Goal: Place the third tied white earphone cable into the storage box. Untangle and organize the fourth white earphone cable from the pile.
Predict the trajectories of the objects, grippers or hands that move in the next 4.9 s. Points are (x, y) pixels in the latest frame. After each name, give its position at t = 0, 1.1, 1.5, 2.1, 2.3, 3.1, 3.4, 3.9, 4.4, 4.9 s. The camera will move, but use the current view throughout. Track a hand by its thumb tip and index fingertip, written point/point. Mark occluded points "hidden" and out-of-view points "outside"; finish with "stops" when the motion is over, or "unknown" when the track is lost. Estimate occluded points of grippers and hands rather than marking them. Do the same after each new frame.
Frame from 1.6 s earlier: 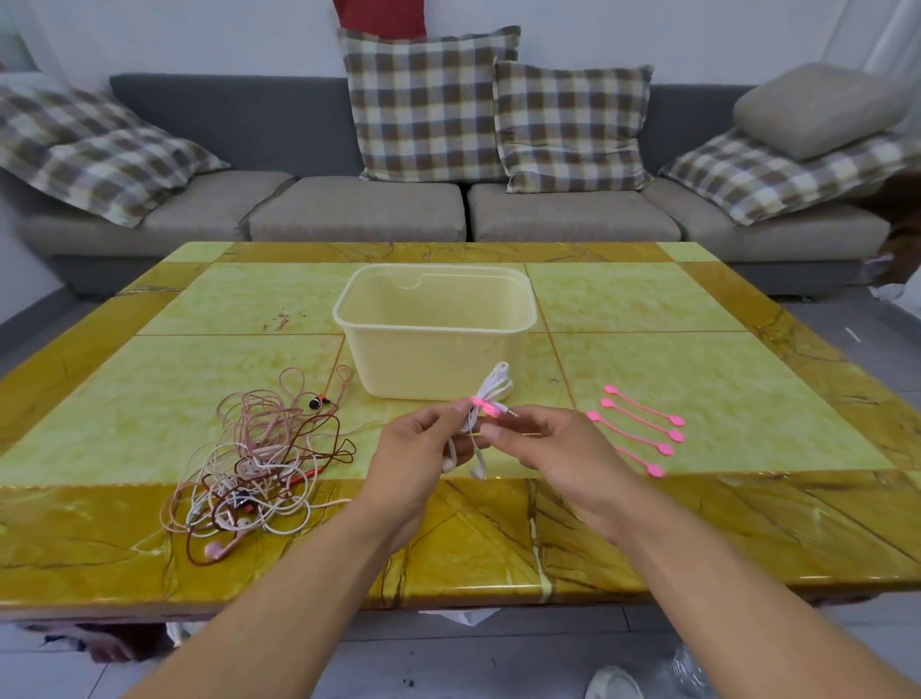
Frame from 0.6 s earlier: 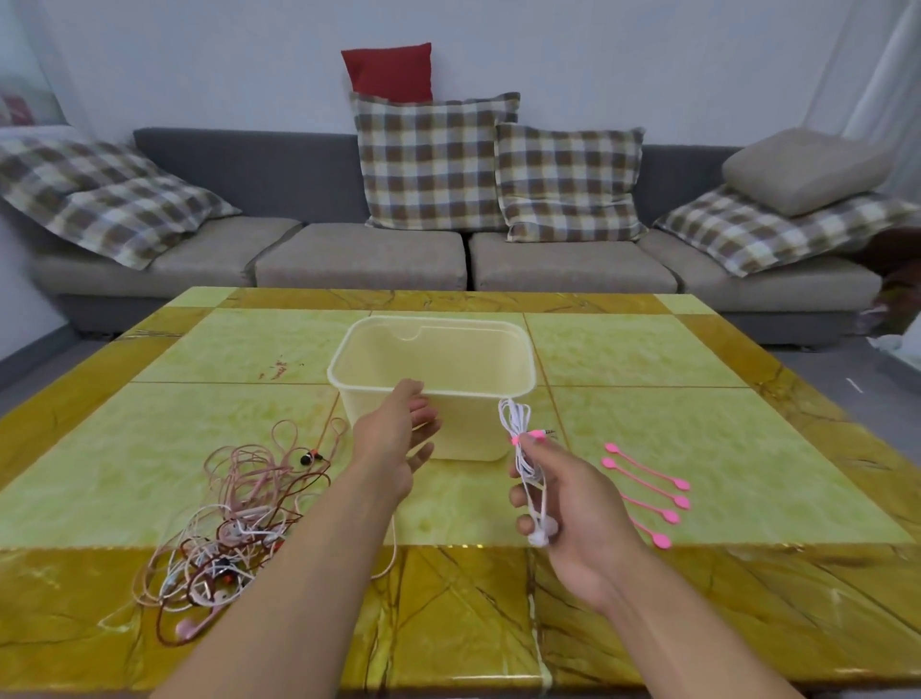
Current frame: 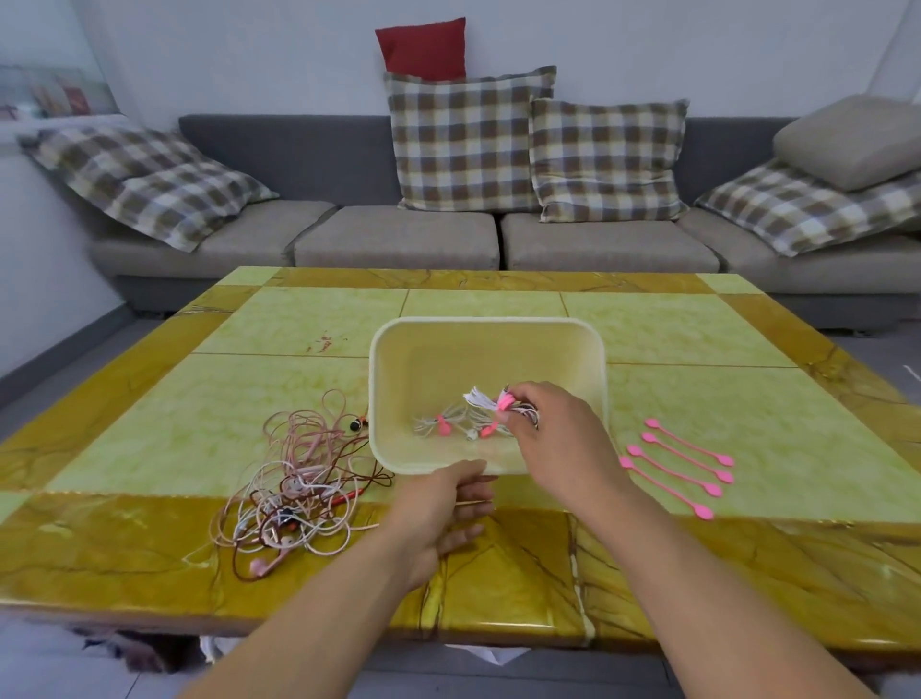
white earphone bundle with pink tie: (507, 406) (496, 426) (504, 419) hidden hidden hidden hidden hidden hidden hidden
cream plastic storage box: (488, 392) (488, 383) (486, 370) (488, 363) (485, 354) stops
tangle of pink and red earphones: (299, 487) (299, 487) (299, 487) (299, 487) (275, 484) (347, 497) (370, 488) (370, 466) (395, 493) (352, 473)
loose white earphone cable: (288, 512) (288, 512) (288, 512) (288, 512) (288, 512) (377, 496) (414, 451) (441, 508) (456, 513) (454, 541)
left hand: (485, 465)/(495, 477) (485, 448)/(501, 464) (481, 426)/(497, 448) (427, 428)/(437, 422) (369, 455)/(367, 425) (346, 439)/(350, 414) (333, 448)/(342, 426) (287, 445)/(291, 405) (381, 435)/(377, 433) (439, 509)/(454, 501)
right hand: (504, 406)/(499, 396) (518, 425)/(514, 425) (520, 396)/(509, 392) (493, 362)/(493, 363) (501, 353)/(489, 341) (412, 461)/(407, 478) (522, 401)/(506, 409) (518, 527)/(530, 500) (517, 463)/(516, 460) (463, 547)/(461, 526)

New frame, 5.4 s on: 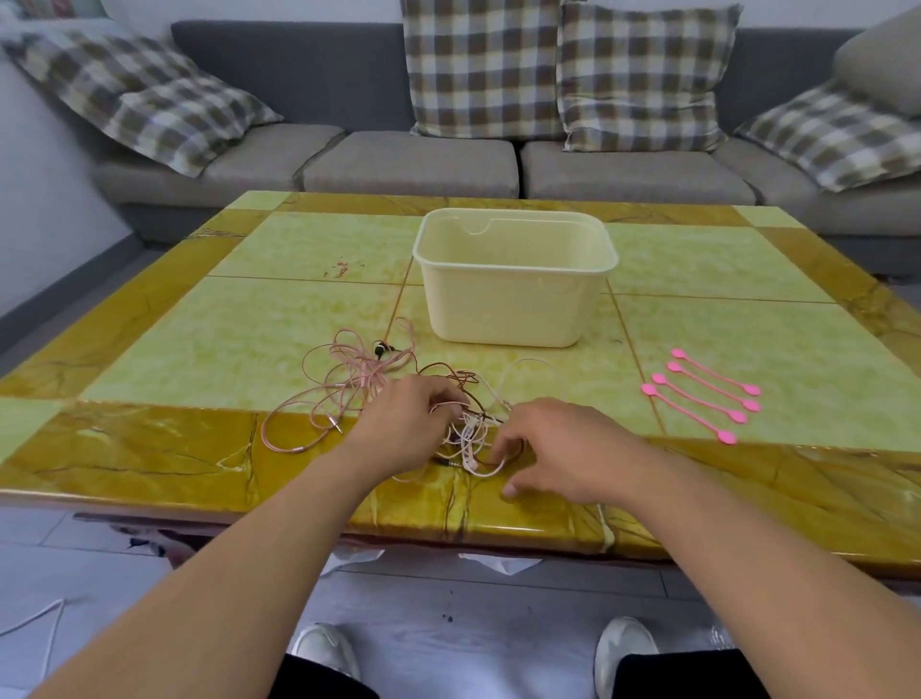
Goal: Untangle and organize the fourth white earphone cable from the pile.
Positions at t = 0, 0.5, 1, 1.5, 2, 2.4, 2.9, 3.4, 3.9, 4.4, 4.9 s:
tangle of pink and red earphones: (367, 389) (366, 391) (387, 413) (359, 388) (348, 380) (365, 377) (376, 393) (362, 388) stops
loose white earphone cable: (472, 435) (528, 393) (521, 408) (479, 441) (515, 352) (562, 353) (543, 428) (555, 437) (561, 379) (562, 376) (554, 408)
left hand: (458, 402)/(467, 401) (423, 405)/(441, 402) (404, 393)/(436, 367) (476, 444)/(470, 399) (441, 400)/(440, 391) (427, 369)/(419, 392) (406, 385)/(421, 378) (463, 397)/(464, 403) (445, 374)/(441, 394) (503, 378)/(493, 349) (491, 385)/(503, 384)
right hand: (497, 491)/(490, 462) (566, 320)/(571, 335) (557, 402)/(560, 406) (489, 433)/(486, 412) (565, 284)/(560, 296) (660, 276)/(653, 281) (514, 425)/(526, 432) (539, 396)/(527, 411) (589, 325)/(572, 333) (562, 345)/(571, 367) (534, 355)/(556, 358)

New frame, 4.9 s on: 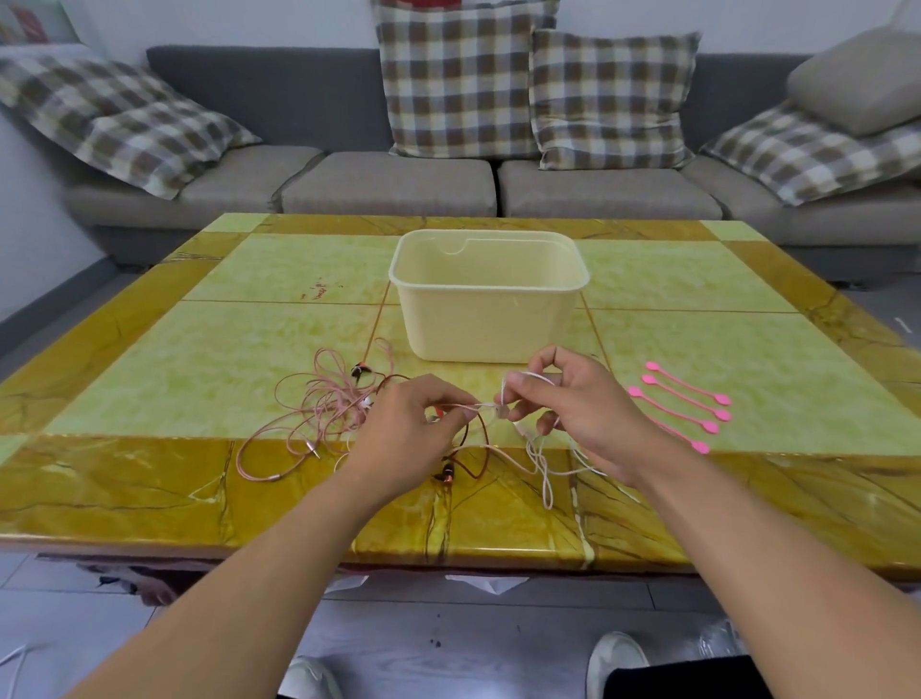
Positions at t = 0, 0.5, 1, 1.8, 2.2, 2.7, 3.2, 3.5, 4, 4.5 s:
tangle of pink and red earphones: (334, 408) (334, 408) (334, 408) (334, 408) (337, 406) (332, 404) (312, 412) (314, 411) (326, 410) (329, 411)
loose white earphone cable: (525, 429) (522, 414) (521, 422) (520, 427) (541, 426) (562, 417) (491, 437) (471, 442) (476, 458) (483, 454)
left hand: (468, 405)/(480, 403) (494, 395)/(490, 401) (488, 399)/(482, 398) (471, 376)/(474, 402) (472, 422)/(460, 420) (459, 419)/(438, 427) (436, 382)/(450, 394) (428, 404)/(435, 423) (448, 397)/(459, 393) (458, 385)/(445, 410)
right hand: (509, 374)/(531, 377) (511, 372)/(508, 376) (510, 371)/(498, 376) (508, 388)/(507, 392) (541, 360)/(540, 360) (582, 339)/(579, 334) (446, 394)/(460, 383) (435, 411)/(452, 402) (441, 407)/(482, 444) (432, 406)/(470, 439)

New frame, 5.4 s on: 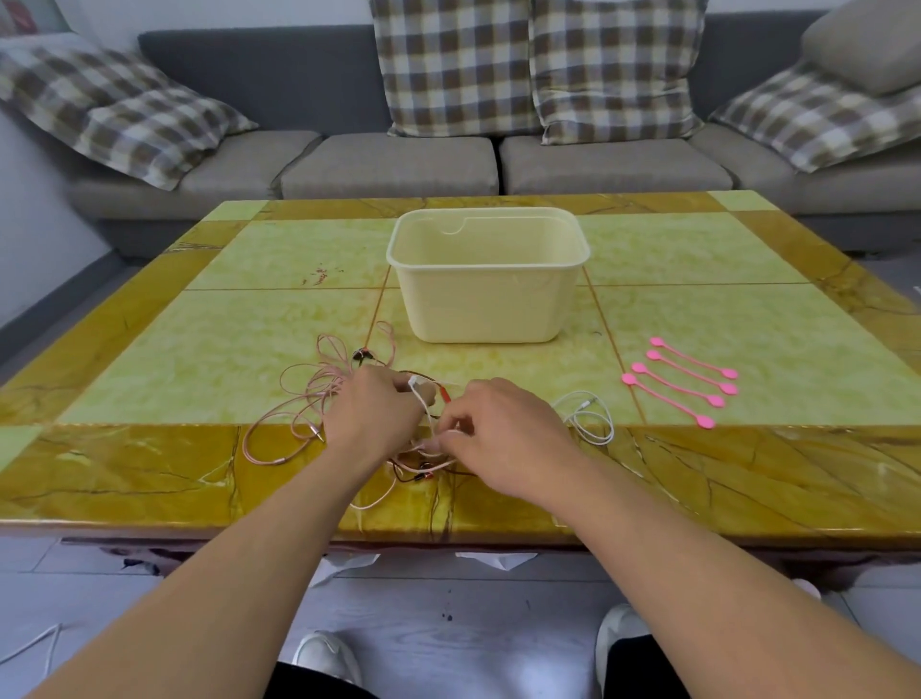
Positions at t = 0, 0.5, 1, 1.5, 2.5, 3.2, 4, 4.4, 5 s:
tangle of pink and red earphones: (322, 399) (328, 396) (335, 401) (334, 402) (335, 403) (339, 407) (365, 407) (327, 406) (327, 406)
loose white earphone cable: (576, 421) (527, 368) (527, 448) (521, 435) (518, 443) (535, 440) (557, 429) (544, 443) (554, 355)
left hand: (417, 394)/(413, 421) (423, 360)/(413, 408) (434, 361)/(425, 379) (410, 382)/(417, 387) (405, 412)/(404, 391) (404, 388)/(398, 378) (336, 390)/(345, 356) (514, 444)/(504, 419) (382, 352)/(416, 360)
right hand: (420, 436)/(437, 443) (567, 295)/(559, 299) (458, 405)/(463, 402) (501, 381)/(492, 398) (476, 370)/(475, 373) (511, 365)/(487, 364) (564, 355)/(572, 383) (536, 465)/(546, 457) (601, 332)/(608, 342)

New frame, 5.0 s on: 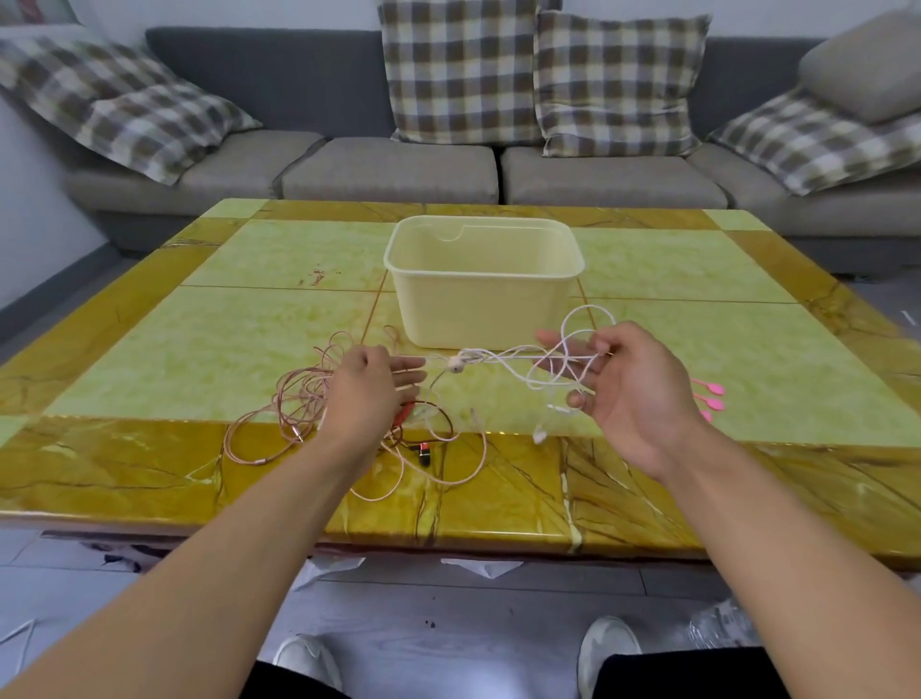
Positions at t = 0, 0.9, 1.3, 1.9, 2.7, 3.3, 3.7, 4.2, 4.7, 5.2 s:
loose white earphone cable: (544, 365) (505, 424) (489, 400) (487, 397) (489, 393) (502, 399) (505, 389) (502, 392) (500, 401) (527, 401)
left hand: (375, 355)/(408, 364) (408, 346)/(420, 362) (458, 374)/(459, 380) (464, 394)/(453, 375) (458, 391)/(458, 366) (474, 388)/(456, 371) (471, 378)/(468, 370) (482, 393)/(486, 390) (435, 384)/(428, 372) (471, 361)/(493, 413)
right hand: (591, 344)/(597, 353) (464, 406)/(469, 403) (474, 401)/(467, 370) (475, 395)/(482, 400) (479, 388)/(478, 390) (483, 401)/(484, 388) (488, 386)/(492, 379) (482, 386)/(490, 383) (495, 387)/(488, 391) (526, 350)/(522, 359)

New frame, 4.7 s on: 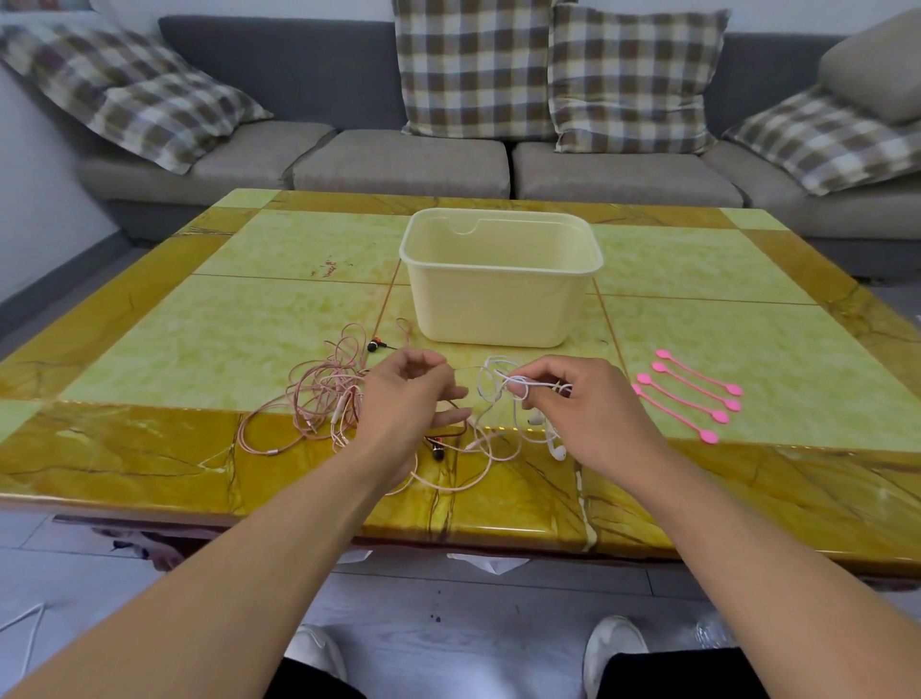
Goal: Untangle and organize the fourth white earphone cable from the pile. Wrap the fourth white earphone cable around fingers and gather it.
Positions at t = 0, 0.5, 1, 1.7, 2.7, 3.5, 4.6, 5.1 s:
loose white earphone cable: (518, 396) (546, 397) (555, 382) (559, 412) (573, 433) (551, 409) (588, 375) (593, 409)
left hand: (450, 378)/(444, 365) (490, 355)/(510, 409) (435, 345)/(452, 364) (429, 335)/(405, 381) (390, 401)/(411, 393) (457, 346)/(482, 398) (472, 332)/(451, 377) (482, 331)/(472, 373)
right hand: (513, 382)/(506, 386) (545, 346)/(541, 354) (579, 331)/(562, 348) (580, 332)/(563, 352) (592, 397)/(599, 364) (594, 345)/(587, 337) (608, 311)/(576, 328) (564, 371)/(555, 347)

